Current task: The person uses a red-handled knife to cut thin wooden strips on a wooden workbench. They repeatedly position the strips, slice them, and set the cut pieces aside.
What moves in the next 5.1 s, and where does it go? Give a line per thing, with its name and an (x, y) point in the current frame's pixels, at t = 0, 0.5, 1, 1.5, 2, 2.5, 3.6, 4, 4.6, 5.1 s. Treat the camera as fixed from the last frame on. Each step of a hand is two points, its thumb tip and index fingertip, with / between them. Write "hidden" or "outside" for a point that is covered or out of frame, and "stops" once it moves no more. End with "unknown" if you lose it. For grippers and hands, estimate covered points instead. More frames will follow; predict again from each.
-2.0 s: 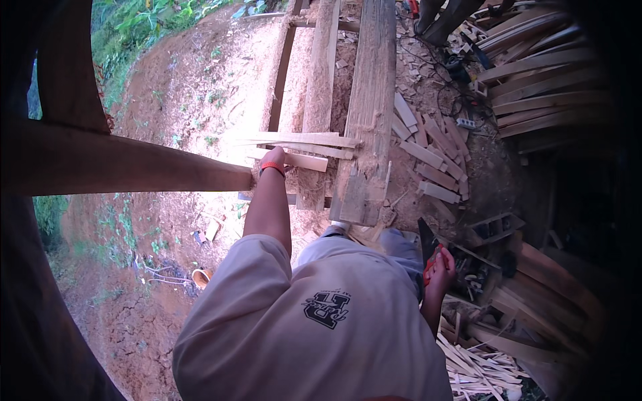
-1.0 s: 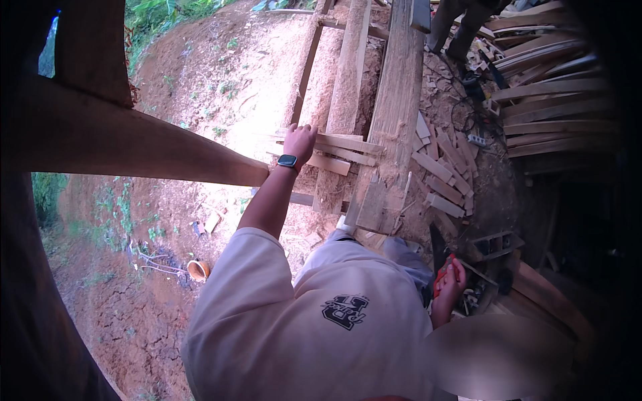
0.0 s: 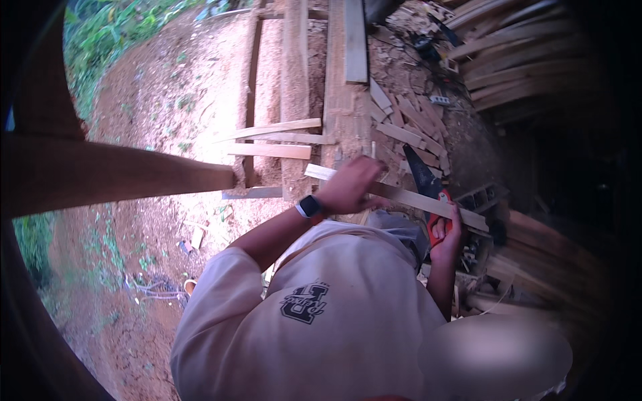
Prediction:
red-handled hand saw: (429, 190) (441, 201) (440, 203) (439, 201) (434, 196) (411, 181) (438, 192) (450, 192) (454, 192) (458, 199)
long pale wooden strip: (399, 195) (410, 200) (411, 202) (421, 208) (445, 219) (474, 225) (443, 210) (455, 209) (461, 212) (450, 208)
short tan wooden slat: (269, 150) (271, 150) (273, 139) (363, 184) (380, 198) (404, 199) (416, 199) (436, 195) (439, 198) (434, 196)
left hand: (384, 197)/(385, 169) (276, 163)/(281, 146) (273, 150)/(277, 134) (371, 194)/(383, 181) (393, 213)/(405, 198) (425, 220)/(428, 211) (400, 146)/(399, 161) (399, 178)/(398, 163) (397, 174)/(403, 173) (378, 167)/(386, 173)
right hand: (457, 207)/(447, 202) (463, 216)/(453, 213) (467, 219)/(457, 215) (469, 221)/(459, 216) (475, 226)/(465, 218) (465, 219)/(452, 212) (470, 221)/(462, 217) (485, 227)/(476, 221) (488, 229)/(481, 225) (482, 226)/(473, 217)

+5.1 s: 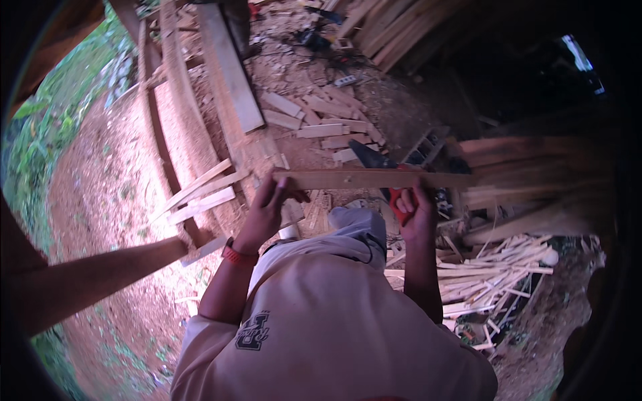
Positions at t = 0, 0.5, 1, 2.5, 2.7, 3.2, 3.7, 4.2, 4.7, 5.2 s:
red-handled hand saw: (383, 165) (391, 168) (375, 166) (366, 170) (385, 181) (450, 161) (363, 138) (346, 151) (389, 164) (343, 127)
long pale wooden strip: (379, 178) (385, 182) (382, 183) (366, 182) (346, 159) (352, 146) (342, 147) (323, 146) (318, 136) (327, 153)
short tan wooden slat: (343, 178) (337, 182) (347, 183) (302, 194) (291, 178) (295, 154) (291, 160) (272, 162) (270, 155) (276, 164)
left hand: (282, 178)/(295, 179) (271, 183)/(281, 185) (295, 188)/(305, 183) (336, 189)/(335, 175) (323, 168)/(316, 164) (331, 146)/(324, 146) (329, 149)/(324, 149) (309, 150)/(305, 151) (301, 141)/(296, 143) (319, 152)/(312, 152)
right hand: (420, 179)/(408, 174) (409, 181)/(408, 187) (419, 181)/(405, 177) (377, 197)/(381, 179) (395, 199)/(394, 192) (457, 194)/(465, 170) (374, 170)/(376, 155) (362, 184)/(360, 168) (409, 216)/(409, 192) (354, 144)/(355, 134)

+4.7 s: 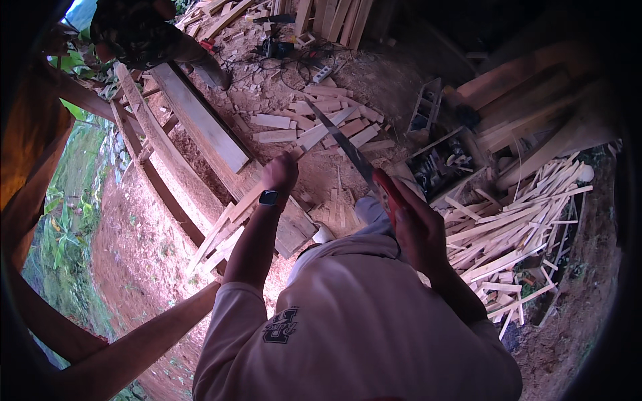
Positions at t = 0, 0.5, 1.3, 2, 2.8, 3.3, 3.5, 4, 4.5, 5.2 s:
red-handled hand saw: (360, 162) (314, 135) (322, 161) (317, 137) (344, 150) (312, 142) (321, 139) (337, 162) (383, 136) (332, 176)
long pale wooden strip: (303, 147) (317, 160) (317, 163) (322, 164) (313, 149) (319, 165) (323, 163) (315, 151) (315, 149) (351, 190)
short tan wooden slat: (266, 183) (274, 190) (274, 189) (276, 192) (267, 181) (268, 188) (274, 183) (274, 182) (272, 189) (295, 218)
left hand: (289, 159)/(286, 162) (309, 163)/(304, 165) (305, 169)/(302, 172) (314, 168)/(311, 170) (296, 157)/(291, 159) (305, 169)/(302, 170) (312, 166)/(309, 168) (303, 158)/(299, 158) (307, 164)/(293, 163) (340, 210)/(327, 196)
right hand: (398, 209)/(392, 182) (331, 148)/(330, 136) (340, 183)/(339, 169) (330, 147)/(330, 136) (378, 183)/(368, 161) (328, 147)/(324, 143) (332, 149)/(330, 143) (373, 186)/(365, 171) (426, 212)/(437, 169) (373, 176)/(376, 188)

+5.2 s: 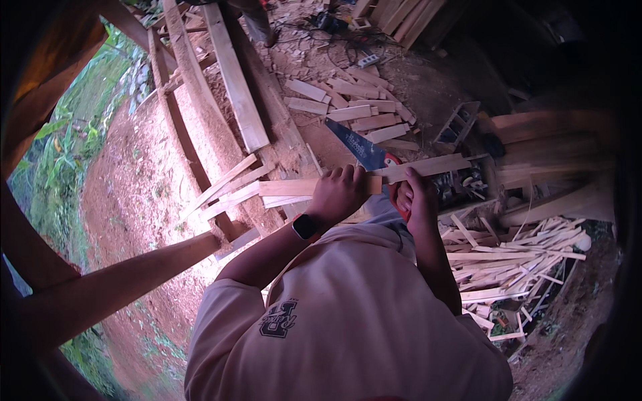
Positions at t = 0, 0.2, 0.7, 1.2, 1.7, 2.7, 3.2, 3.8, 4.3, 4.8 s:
red-handled hand saw: (370, 156) (374, 162) (418, 161) (396, 164) (354, 170) (382, 166) (357, 178) (347, 175) stops
long pale wooden strip: (384, 176) (368, 181) (421, 166) (387, 176) (343, 172) (331, 173) (327, 175) stops
short tan wooden slat: (320, 186) (307, 191) (238, 195) stops
left hand: (366, 192)/(358, 175) (358, 193)/(333, 178) (276, 186)/(258, 172) (271, 177)/(260, 162) (346, 185)/(337, 172) (337, 178)/(331, 170) (331, 172)/(331, 169) stops
right hand: (410, 170)/(409, 182) (406, 170)/(405, 182) (447, 162)/(441, 169) (426, 164)/(424, 175) (375, 163)/(375, 157) (406, 220)/(414, 194) (376, 220)/(379, 196) (369, 215)/(370, 193) stops

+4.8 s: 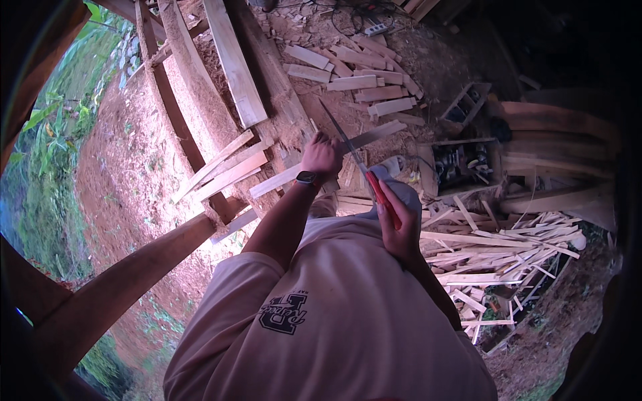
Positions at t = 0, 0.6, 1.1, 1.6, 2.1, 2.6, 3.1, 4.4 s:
red-handled hand saw: (358, 160) (358, 154) (345, 135) (348, 135) (347, 139) (370, 187) (352, 149) (358, 166)
right hand: (383, 206)/(383, 182) (380, 196)/(382, 172) (365, 171)/(365, 150) (368, 172)/(369, 152) (367, 174)/(369, 152) (389, 231)/(392, 206) (365, 182)/(369, 159) (375, 205)/(377, 182)

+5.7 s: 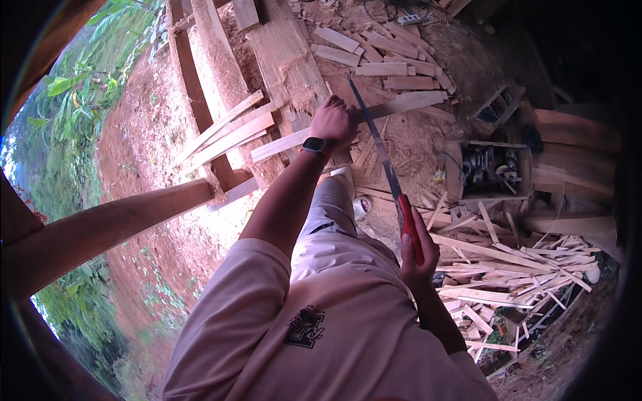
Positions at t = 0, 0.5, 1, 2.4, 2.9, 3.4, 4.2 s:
red-handled hand saw: (390, 175) (382, 156) (374, 136) (384, 152) (396, 172) (397, 176) (369, 113)
right hand: (408, 234)/(414, 209) (396, 214)/(404, 185) (389, 189)/(396, 162) (405, 207)/(411, 179) (413, 223)/(420, 193) (417, 233)/(423, 200) (382, 163)/(388, 136)

